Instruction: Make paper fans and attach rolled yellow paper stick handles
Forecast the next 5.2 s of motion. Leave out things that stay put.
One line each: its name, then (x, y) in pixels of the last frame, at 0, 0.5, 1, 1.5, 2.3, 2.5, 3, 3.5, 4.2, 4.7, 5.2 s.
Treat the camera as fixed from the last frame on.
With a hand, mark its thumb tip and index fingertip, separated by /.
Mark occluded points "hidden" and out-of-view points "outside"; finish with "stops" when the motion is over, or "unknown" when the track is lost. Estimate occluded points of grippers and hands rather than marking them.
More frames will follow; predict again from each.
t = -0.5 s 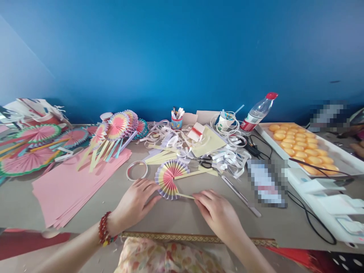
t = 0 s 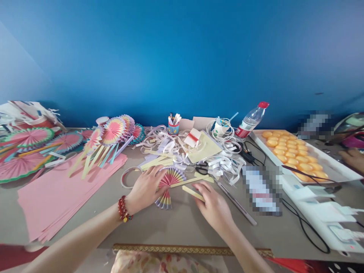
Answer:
pleated pink, yellow and purple paper fan: (170, 185) (166, 189) (167, 192) (164, 179) (168, 175) (168, 177) (164, 186) (164, 190) (165, 189) (165, 179) (168, 178)
rolled yellow paper stick: (199, 196) (185, 186) (174, 180) (198, 163) (189, 183) (190, 185) (189, 195) (188, 197) (188, 192) (184, 200) (180, 201)
left hand: (168, 185)/(169, 171) (165, 182)/(167, 170) (164, 188)/(169, 175) (159, 177)/(161, 169) (159, 183)/(161, 169) (158, 183)/(166, 173) (156, 181)/(171, 177) (163, 194)/(167, 191) (166, 195)/(163, 193) (165, 189)/(163, 183) (166, 188)/(166, 185)
right hand: (200, 194)/(193, 186) (192, 189)/(185, 184) (183, 173)/(177, 176) (187, 168)/(186, 167) (186, 179)/(180, 177) (184, 179)/(179, 177) (183, 185)/(176, 184) (182, 185)/(173, 183) (182, 183)/(175, 178) (179, 185)/(170, 185) (177, 186)/(172, 186)

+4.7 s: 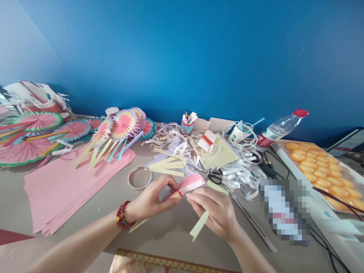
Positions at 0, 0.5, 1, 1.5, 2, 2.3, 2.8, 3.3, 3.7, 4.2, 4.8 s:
pleated pink, yellow and purple paper fan: (181, 190) (184, 190) (184, 190) (184, 190) (184, 189) (185, 190) (185, 190) (181, 190) (179, 188) (180, 186) (180, 183)
rolled yellow paper stick: (203, 220) (196, 218) (195, 218) (194, 218) (193, 218) (190, 220) (198, 217) (253, 178) (227, 178) (215, 179) (210, 190)
left hand: (178, 200)/(176, 192) (179, 199)/(179, 196) (178, 201)/(180, 198) (178, 199)/(179, 199) (178, 199)/(179, 200) (178, 200)/(181, 200) (178, 200)/(179, 198) (176, 196)/(173, 193) (175, 195)/(173, 190) stops
right hand: (196, 200)/(186, 198) (192, 198)/(186, 198) (190, 200)/(186, 199) (190, 201)/(186, 201) (190, 200)/(186, 201) (191, 202)/(186, 203) (196, 199)/(191, 201) (234, 176)/(231, 179) (221, 181)/(220, 177) (219, 181)/(220, 188) (209, 190)/(206, 190)

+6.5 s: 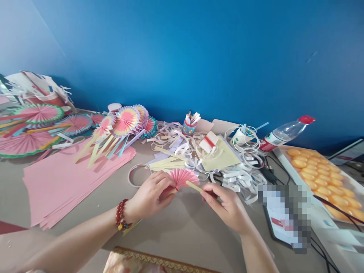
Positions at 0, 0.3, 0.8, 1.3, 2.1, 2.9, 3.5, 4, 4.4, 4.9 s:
pleated pink, yellow and purple paper fan: (180, 181) (181, 181) (180, 182) (182, 191) (182, 193) (182, 196) stops
rolled yellow paper stick: (204, 193) (203, 193) (200, 196) (200, 203) (201, 197) (197, 196) (197, 194) stops
left hand: (174, 193)/(175, 190) (175, 193)/(176, 190) (173, 193)/(175, 190) (176, 200)/(176, 192) (178, 204)/(181, 203) (177, 207)/(180, 202) (176, 206)/(186, 206) (177, 210)/(188, 208) stops
right hand: (204, 193)/(204, 198) (204, 194)/(201, 195) (207, 198)/(200, 197) (208, 201)/(206, 206) (206, 193)/(205, 198) (199, 193)/(202, 197) (198, 193)/(200, 196) (197, 192)/(199, 195) (197, 192)/(200, 193) (195, 193)/(199, 191)

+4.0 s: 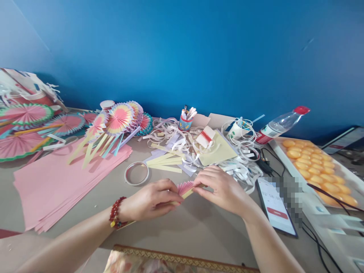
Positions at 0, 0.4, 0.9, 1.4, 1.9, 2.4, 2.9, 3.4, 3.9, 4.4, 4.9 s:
pleated pink, yellow and purple paper fan: (182, 191) (182, 191) (182, 192) (180, 198) (179, 203) (180, 200) (171, 194) (170, 193) (170, 195) (170, 195) (171, 200)
rolled yellow paper stick: (195, 189) (195, 188) (194, 188) (193, 191) (192, 197) (191, 195) (188, 183) (187, 182) (187, 183) (186, 183) (186, 187)
left hand: (174, 206)/(185, 203) (175, 206)/(185, 203) (175, 208)/(185, 205) (174, 212)/(184, 207) (174, 213)/(182, 208) (175, 208)/(182, 202) (169, 187)/(173, 180) (170, 186)/(173, 180) (170, 187)/(174, 181) (170, 188)/(173, 181) (173, 193)/(177, 186)
right hand: (194, 187)/(196, 190) (194, 187)/(197, 188) (192, 189)/(197, 186) (192, 192)/(189, 184) (194, 194)/(188, 190) (191, 197)/(186, 194) (180, 195)/(178, 180) (185, 188)/(179, 180) (187, 190)/(182, 182) (190, 187)/(182, 181) (185, 188)/(180, 190)

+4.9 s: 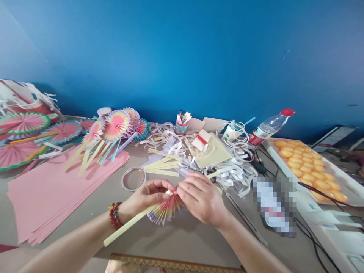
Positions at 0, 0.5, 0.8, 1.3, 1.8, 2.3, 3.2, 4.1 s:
pleated pink, yellow and purple paper fan: (168, 203) (167, 200) (167, 200) (167, 198) (167, 197) (169, 191) (181, 187) (192, 198)
rolled yellow paper stick: (182, 190) (183, 187) (182, 187) (184, 185) (187, 183) (185, 164) (158, 156) (155, 186)
left hand: (170, 196)/(173, 190) (169, 193)/(171, 188) (168, 194)/(171, 188) (166, 191)/(170, 186) (166, 189)/(169, 184) (164, 187)/(169, 178) (168, 189)/(173, 185) (136, 156)/(151, 164)
right hand: (181, 191)/(176, 193) (184, 191)/(180, 185) (186, 188)/(181, 189) (190, 184)/(183, 184) (194, 184)/(188, 182) (199, 177)/(192, 165) (195, 180)/(190, 162) (198, 183)/(189, 168)

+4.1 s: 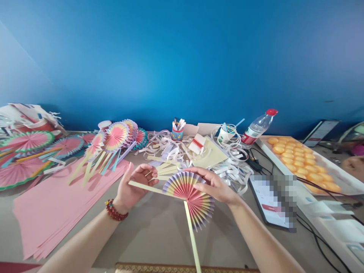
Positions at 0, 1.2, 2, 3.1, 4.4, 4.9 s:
pleated pink, yellow and purple paper fan: (189, 198) (173, 165) (182, 168) (186, 169) (163, 167) (156, 173)
rolled yellow paper stick: (155, 190) (157, 173) (170, 185) (167, 197) (175, 194) (174, 192)
left hand: (136, 163)/(150, 169) (155, 178)/(156, 177) (166, 188)/(165, 187) (168, 192)/(171, 188) (173, 196)/(176, 195) (168, 192)/(171, 188)
right hand: (195, 184)/(185, 170) (191, 189)/(180, 184) (167, 199)/(173, 202) (171, 190)/(174, 194) (176, 192)/(176, 200) (176, 192)/(174, 199)

